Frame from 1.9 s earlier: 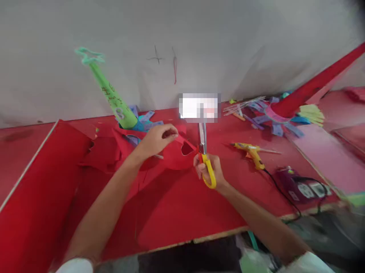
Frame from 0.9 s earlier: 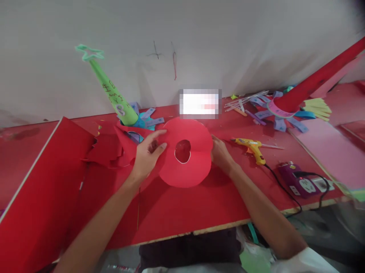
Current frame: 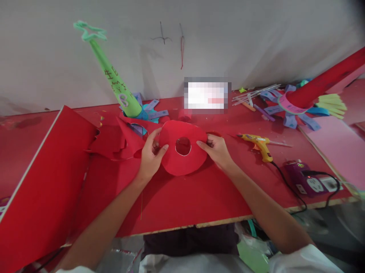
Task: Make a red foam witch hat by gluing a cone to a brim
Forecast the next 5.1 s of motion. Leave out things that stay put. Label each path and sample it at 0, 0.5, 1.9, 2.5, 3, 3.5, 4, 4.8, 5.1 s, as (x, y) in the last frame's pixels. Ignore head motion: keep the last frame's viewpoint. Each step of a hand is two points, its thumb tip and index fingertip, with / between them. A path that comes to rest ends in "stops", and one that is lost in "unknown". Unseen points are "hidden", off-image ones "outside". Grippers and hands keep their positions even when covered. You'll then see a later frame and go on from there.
red foam ring brim: (182, 148) (182, 145) (184, 154) (193, 173) (187, 156) (180, 146) (178, 145) (164, 127) (179, 137)
scissors with yellow and red handles: hidden hidden (197, 135) (197, 135) (197, 135) (197, 135) (198, 135) (203, 137) (211, 135)
left hand: (169, 144)/(161, 130) (174, 149)/(173, 136) (168, 144)/(166, 145) (188, 162)/(178, 169) (178, 152)/(173, 158) (172, 150)/(168, 156) (169, 146)/(167, 154) (158, 139)/(153, 143) (175, 149)/(170, 149)
right hand: (197, 141)/(198, 143) (198, 140)/(203, 148) (200, 140)/(198, 126) (186, 159)/(185, 141) (191, 150)/(189, 146) (209, 137)/(204, 134) (207, 141)/(204, 136) (198, 142)/(204, 136) (197, 143)/(206, 138)

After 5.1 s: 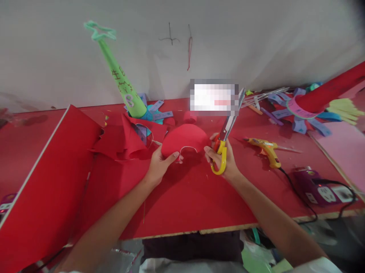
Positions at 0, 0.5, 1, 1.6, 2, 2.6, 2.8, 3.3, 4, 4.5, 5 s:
red foam ring brim: (185, 139) (194, 145) (154, 99) (133, 90) (114, 81) (132, 96) (137, 101) (135, 100) (142, 109) (160, 121) (167, 125)
scissors with yellow and red handles: (224, 140) (223, 143) (223, 141) (210, 148) (202, 144) (210, 138) (204, 143) (197, 159) (201, 160) (202, 162) (202, 163)
left hand: (180, 151)/(175, 151) (189, 142)/(190, 138) (157, 98)/(145, 95) (141, 89)/(123, 84) (125, 85)/(91, 63) unknown
right hand: (203, 146)/(212, 141) (199, 149)/(210, 139) (201, 153)/(202, 139) (189, 159)/(202, 143) (194, 151)/(202, 140) (199, 149)/(206, 152) (205, 154)/(203, 158) (210, 174)/(199, 171) (205, 173)/(196, 171) stops

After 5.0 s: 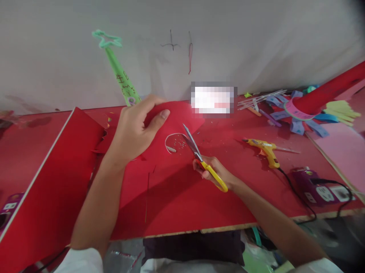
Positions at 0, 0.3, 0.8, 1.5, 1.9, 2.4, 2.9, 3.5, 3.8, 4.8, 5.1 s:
red foam ring brim: (169, 126) (169, 126) (168, 126) (168, 127) (168, 128) (167, 128) (166, 129) (165, 131) (165, 132) (163, 138) (164, 139)
left hand: (167, 112)/(166, 109) (166, 111)/(166, 110) (166, 111)/(166, 110) (168, 111)/(167, 110) (169, 110)/(167, 110) (168, 110)/(165, 112) (169, 110)/(159, 118) (168, 112)/(160, 119) (169, 114)/(159, 121) (171, 122)/(162, 125) (171, 122)/(165, 125)
right hand: (204, 175)/(198, 172) (204, 176)/(199, 173) (203, 175)/(199, 172) (202, 175)/(200, 172) (202, 175)/(202, 173) (202, 176)/(203, 172) (203, 176)/(204, 172) (202, 178)/(206, 171) (201, 178)/(207, 172) (202, 182)/(204, 171) (203, 182)/(203, 172)

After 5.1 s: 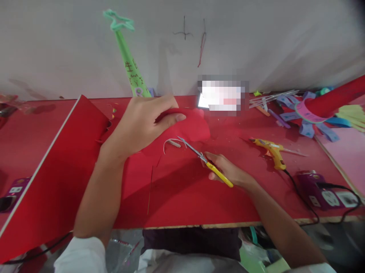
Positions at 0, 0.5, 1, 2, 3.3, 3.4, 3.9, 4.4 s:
red foam ring brim: (173, 131) (174, 132) (175, 135) (174, 144) (172, 109) (174, 110) (178, 110) (183, 110)
scissors with yellow and red handles: (205, 161) (206, 162) (206, 163) (201, 163) (209, 155) (210, 155) (225, 144) (211, 154)
left hand: (183, 114)/(175, 118) (184, 116)/(176, 120) (184, 119)/(175, 124) (184, 131)/(175, 137) (176, 91)/(169, 88) (179, 93)/(171, 89) (185, 100)/(173, 80) (188, 98)/(173, 92)
right hand: (210, 178)/(207, 168) (206, 176)/(210, 168) (202, 177)/(211, 168) (197, 175)/(213, 167) (209, 168)/(205, 165) (209, 167)/(205, 164) (218, 149)/(212, 150) (207, 167)/(205, 163)

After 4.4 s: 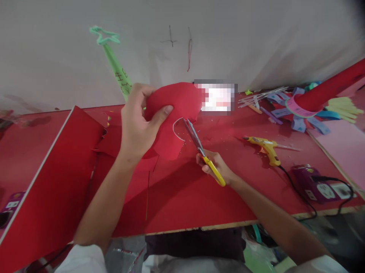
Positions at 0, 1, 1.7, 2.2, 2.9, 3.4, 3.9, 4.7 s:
red foam ring brim: (171, 116) hidden (190, 114) (196, 118) (194, 117) (197, 116) (200, 118) (196, 120)
scissors with yellow and red handles: (204, 156) (211, 151) (212, 151) (208, 155) (210, 155) (216, 164) (216, 160) (211, 156)
right hand: (200, 169)/(200, 165) (208, 161)/(203, 161) (211, 162)/(203, 159) (205, 166)/(198, 162) (205, 166)/(203, 164) (207, 164)/(203, 164) (212, 163)/(204, 164) (210, 166)/(204, 165)

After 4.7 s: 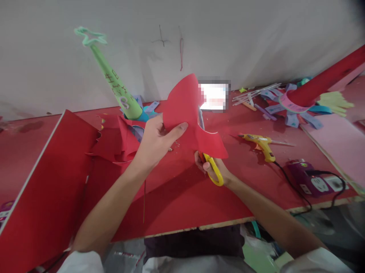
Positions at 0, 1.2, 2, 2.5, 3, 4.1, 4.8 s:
red foam ring brim: (188, 120) (188, 129) (189, 130) (189, 131) (185, 134) (193, 131) (189, 132)
left hand: (189, 124)/(184, 125) (183, 119)/(179, 122) (183, 121)/(179, 126) (184, 121)/(180, 124) (179, 116)/(176, 116) (182, 118)/(178, 119) (175, 115)/(171, 111)
right hand: (205, 166)/(200, 165) (201, 165)/(200, 164) (202, 165)/(200, 167) (199, 165)/(199, 167) (198, 168)/(198, 168) (203, 166)/(200, 166) (197, 150)/(198, 141)

